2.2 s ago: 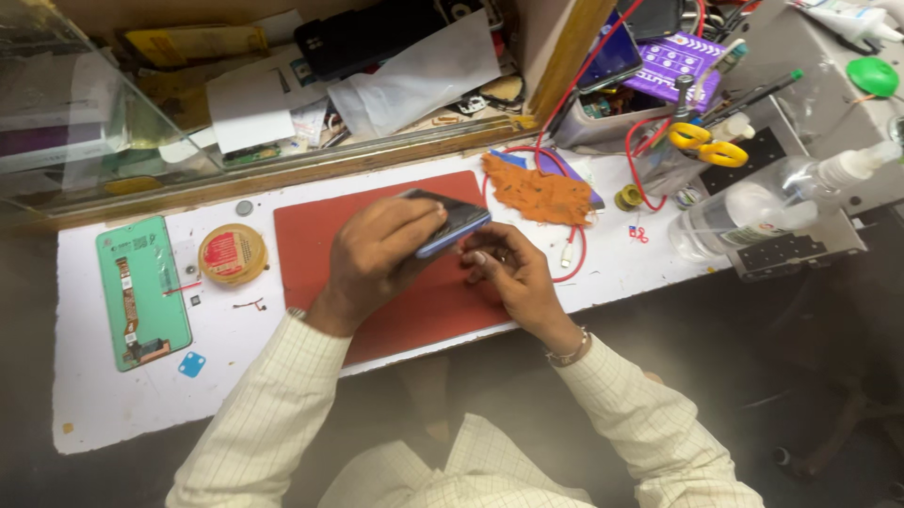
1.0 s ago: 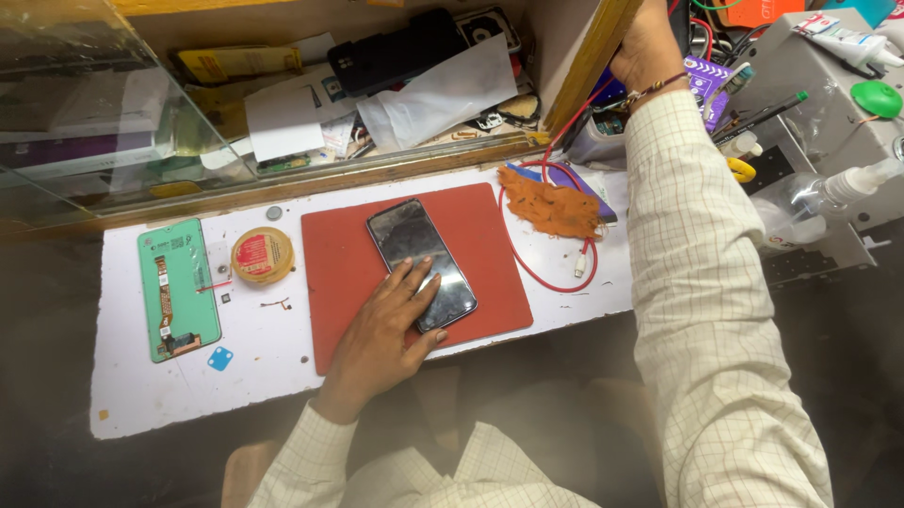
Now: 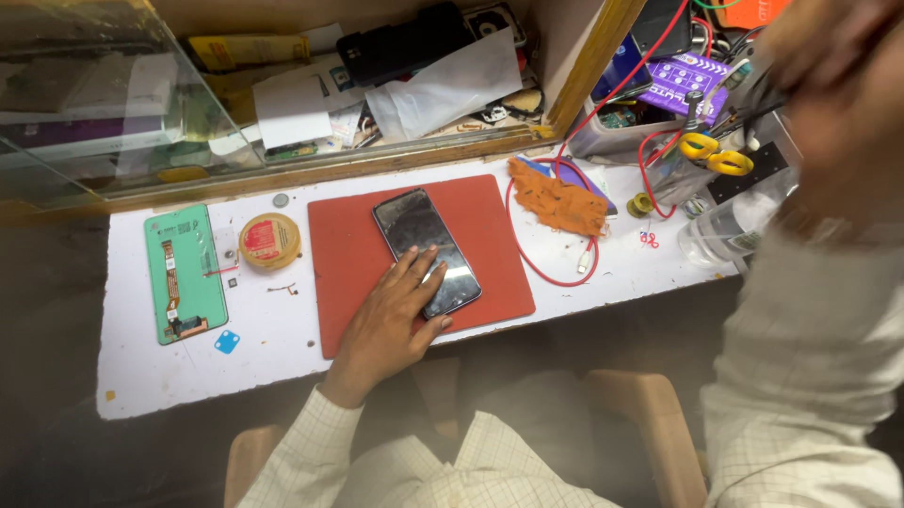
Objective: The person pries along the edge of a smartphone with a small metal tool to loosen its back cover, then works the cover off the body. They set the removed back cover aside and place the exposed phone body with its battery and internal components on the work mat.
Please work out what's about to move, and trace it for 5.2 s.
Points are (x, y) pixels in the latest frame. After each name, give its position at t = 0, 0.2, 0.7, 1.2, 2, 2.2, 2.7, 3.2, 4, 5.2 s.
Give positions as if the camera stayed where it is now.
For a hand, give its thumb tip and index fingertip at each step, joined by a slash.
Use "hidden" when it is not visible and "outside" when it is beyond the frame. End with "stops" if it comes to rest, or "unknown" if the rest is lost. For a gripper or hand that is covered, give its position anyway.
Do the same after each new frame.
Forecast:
blue smartphone with cracked screen: (427, 253) (427, 253) (427, 253) (430, 244) (439, 210) (443, 215) (472, 243) (446, 227) (449, 231) (429, 185)
SIM ejector pin on black strap: hidden (634, 183) (586, 213) (513, 229) (549, 219) (573, 221) (597, 198) (587, 196) (582, 197) (536, 190)
left hand: (448, 320)/(443, 263) (449, 324)/(441, 260) (449, 329)/(439, 261) (449, 308)/(439, 264) (448, 222)/(431, 197) (450, 230)/(433, 206) (484, 262)/(460, 234) (454, 240)/(428, 216) (458, 246)/(432, 221) (384, 183)/(377, 165)

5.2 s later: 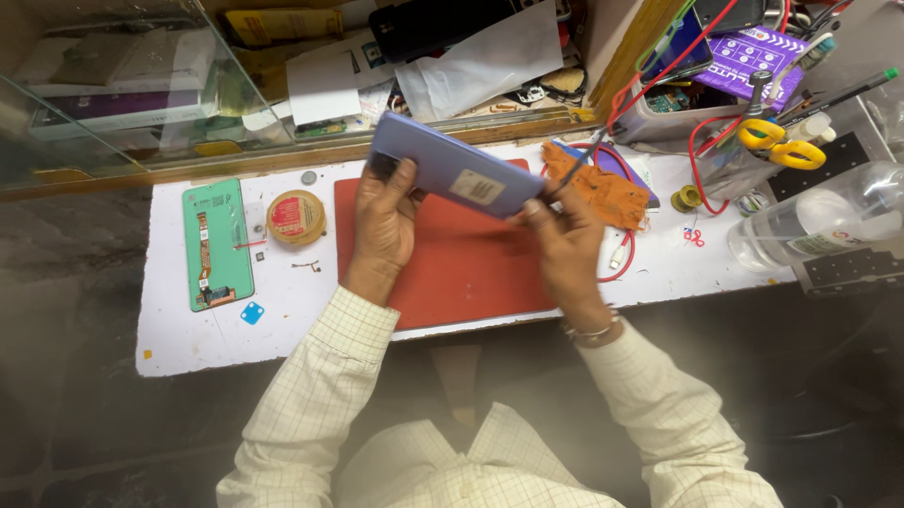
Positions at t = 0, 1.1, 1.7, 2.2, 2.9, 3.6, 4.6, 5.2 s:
blue smartphone with cracked screen: (456, 168) (492, 241) (486, 238) (484, 239) (493, 229) (423, 203) (474, 187) (467, 222)
SIM ejector pin on black strap: (568, 178) (595, 182) (574, 206) (561, 206) (605, 175) (571, 175) (616, 184) (589, 201)
left hand: (409, 164)/(403, 145) (505, 248)/(505, 218) (504, 244)/(505, 215) (502, 243)/(504, 214) (502, 244)/(502, 211) (427, 210)/(414, 191) (420, 187)/(433, 160) (438, 217)/(427, 202)
right hand: (528, 202)/(528, 178) (534, 232)/(545, 214) (513, 251)/(517, 242) (508, 249)/(505, 239) (539, 218)/(544, 205) (522, 213)/(524, 203) (553, 215)/(563, 207) (524, 243)/(530, 241)

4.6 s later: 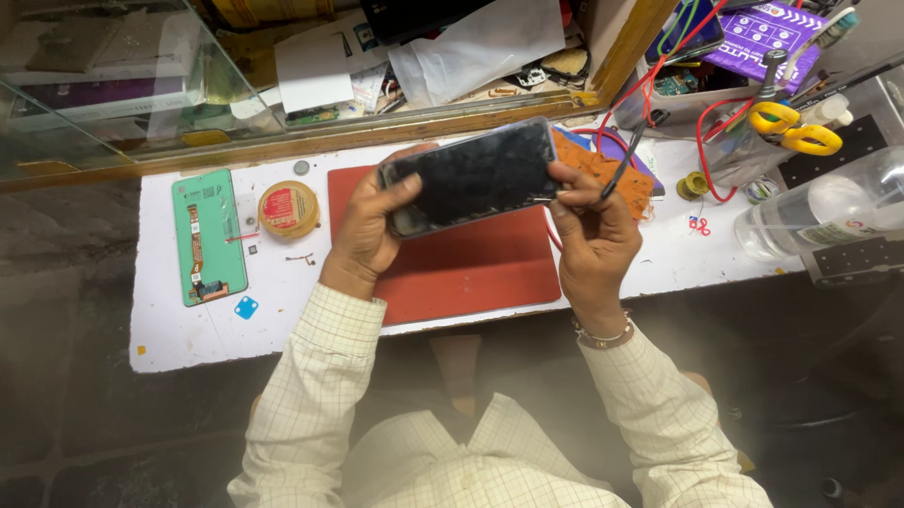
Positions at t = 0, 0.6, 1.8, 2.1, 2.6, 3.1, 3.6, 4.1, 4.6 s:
blue smartphone with cracked screen: (470, 176) (464, 213) (461, 209) (461, 208) (464, 210) (464, 210) (467, 199) (479, 196) (472, 192)
SIM ejector pin on black strap: (619, 172) (591, 192) (572, 194) (557, 195) (561, 181) (560, 181) (582, 181) (602, 169) (580, 172)
left hand: (414, 177)/(428, 149) (435, 208)/(423, 191) (434, 204)/(427, 188) (435, 203)/(429, 188) (434, 204)/(430, 189) (433, 204)/(429, 188) (429, 204)/(431, 189) (432, 200)/(434, 185) (443, 198)/(433, 183)
right hand: (553, 205)/(563, 197) (522, 235)/(529, 234) (517, 231)/(518, 221) (516, 232)/(514, 223) (520, 226)/(518, 218) (520, 226)/(519, 218) (535, 218)/(538, 208) (562, 203)/(562, 195) (540, 200)/(545, 191)

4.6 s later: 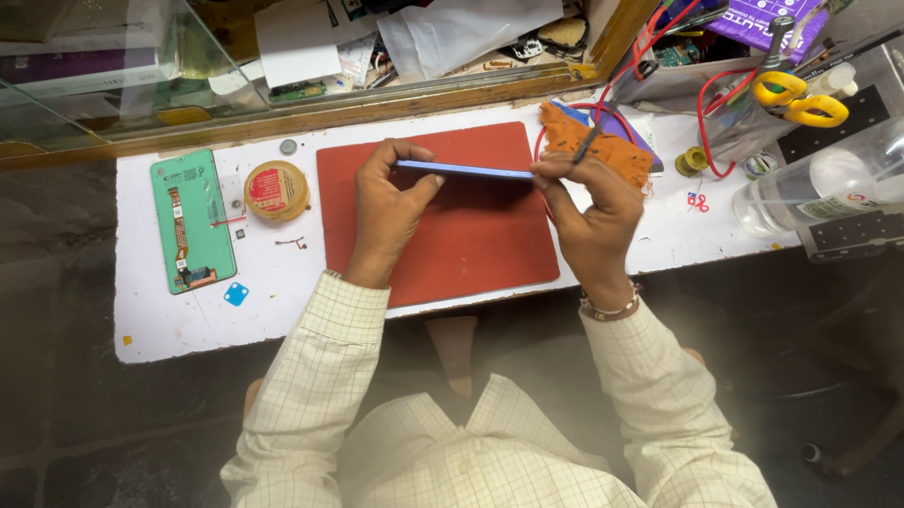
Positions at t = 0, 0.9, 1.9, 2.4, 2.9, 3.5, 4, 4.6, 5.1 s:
blue smartphone with cracked screen: (469, 171) (462, 167) (482, 138) (511, 133) (485, 175) (481, 179) stops
SIM ejector pin on black strap: (583, 147) (543, 136) (655, 87) stops
left hand: (438, 177)/(429, 162) (448, 177)/(430, 161) (439, 158)/(425, 150) (476, 203)/(463, 178) (448, 175)/(433, 160) (443, 173)/(425, 153) (438, 181)/(421, 163) (444, 182)/(425, 161) (441, 178)/(419, 157)
right hand: (541, 177)/(546, 168) (512, 172)/(515, 169) (535, 188)/(591, 136) (469, 180)/(534, 101) (469, 220)/(505, 131) (472, 225)/(500, 138) stops

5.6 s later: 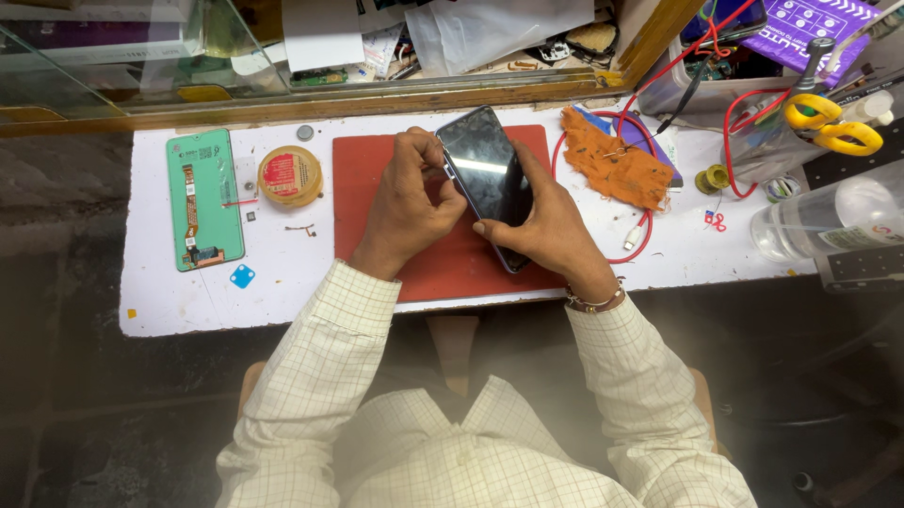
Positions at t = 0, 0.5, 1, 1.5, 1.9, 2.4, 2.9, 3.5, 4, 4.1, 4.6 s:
blue smartphone with cracked screen: (490, 183) (485, 181) (478, 178) (477, 178) (476, 177) (474, 177) (479, 174) (502, 175) (515, 175) (512, 177) (509, 197)
white SIM card tray: (448, 168) (445, 163) (443, 159) (441, 159) (437, 162) (435, 163) (431, 159) (268, 188) (236, 205) stops
left hand: (450, 185)/(433, 156) (448, 151)/(445, 172) (436, 148)/(437, 163) (433, 147)/(437, 160) (426, 149)/(431, 160) (422, 150)/(428, 162) (412, 150)/(418, 164) (253, 181)/(254, 200) (214, 198)/(206, 212) (208, 195)/(193, 202) (451, 162)/(424, 97)
right hand: (480, 231)/(518, 143) (466, 223)/(525, 135) (463, 214)/(520, 127) (459, 211)/(520, 127) (456, 212)/(521, 128) (456, 214)/(518, 129) (458, 208)/(524, 128) (478, 209)/(514, 132) (488, 213)/(529, 129) (488, 214)/(528, 130) (510, 247)/(512, 160)

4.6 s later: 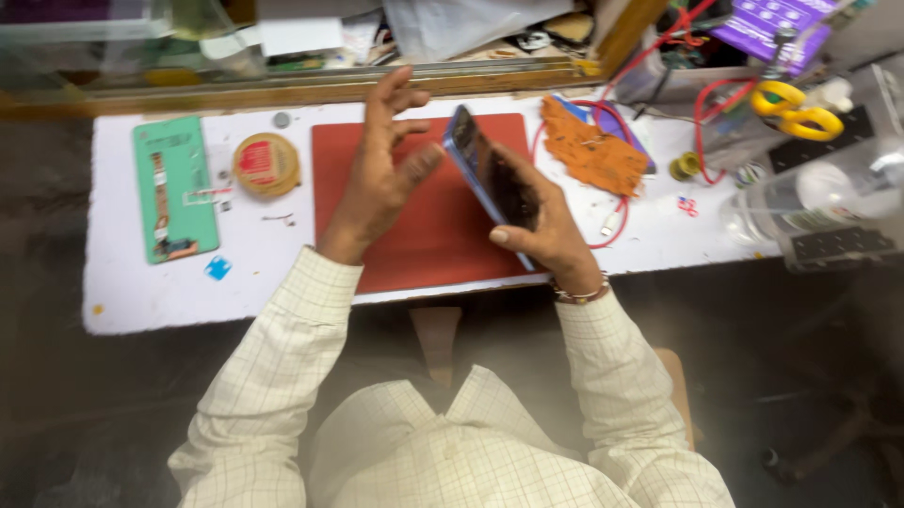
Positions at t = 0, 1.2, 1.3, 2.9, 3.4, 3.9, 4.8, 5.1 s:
blue smartphone with cracked screen: (492, 183) (397, 177) (397, 176) (412, 179) (410, 179) (413, 176) (402, 148) (398, 145)
small metal pry tool: hidden outside outside hidden hidden hidden (398, 128) (397, 131)
left hand: (434, 147)/(405, 81) (300, 133)/(362, 125) (301, 134)/(362, 125) (320, 117)/(377, 108) (321, 117)/(378, 109) (317, 119)/(382, 109) (335, 110)/(383, 117) (336, 110)/(383, 116)
right hand: (493, 232)/(493, 147) outside outside unknown

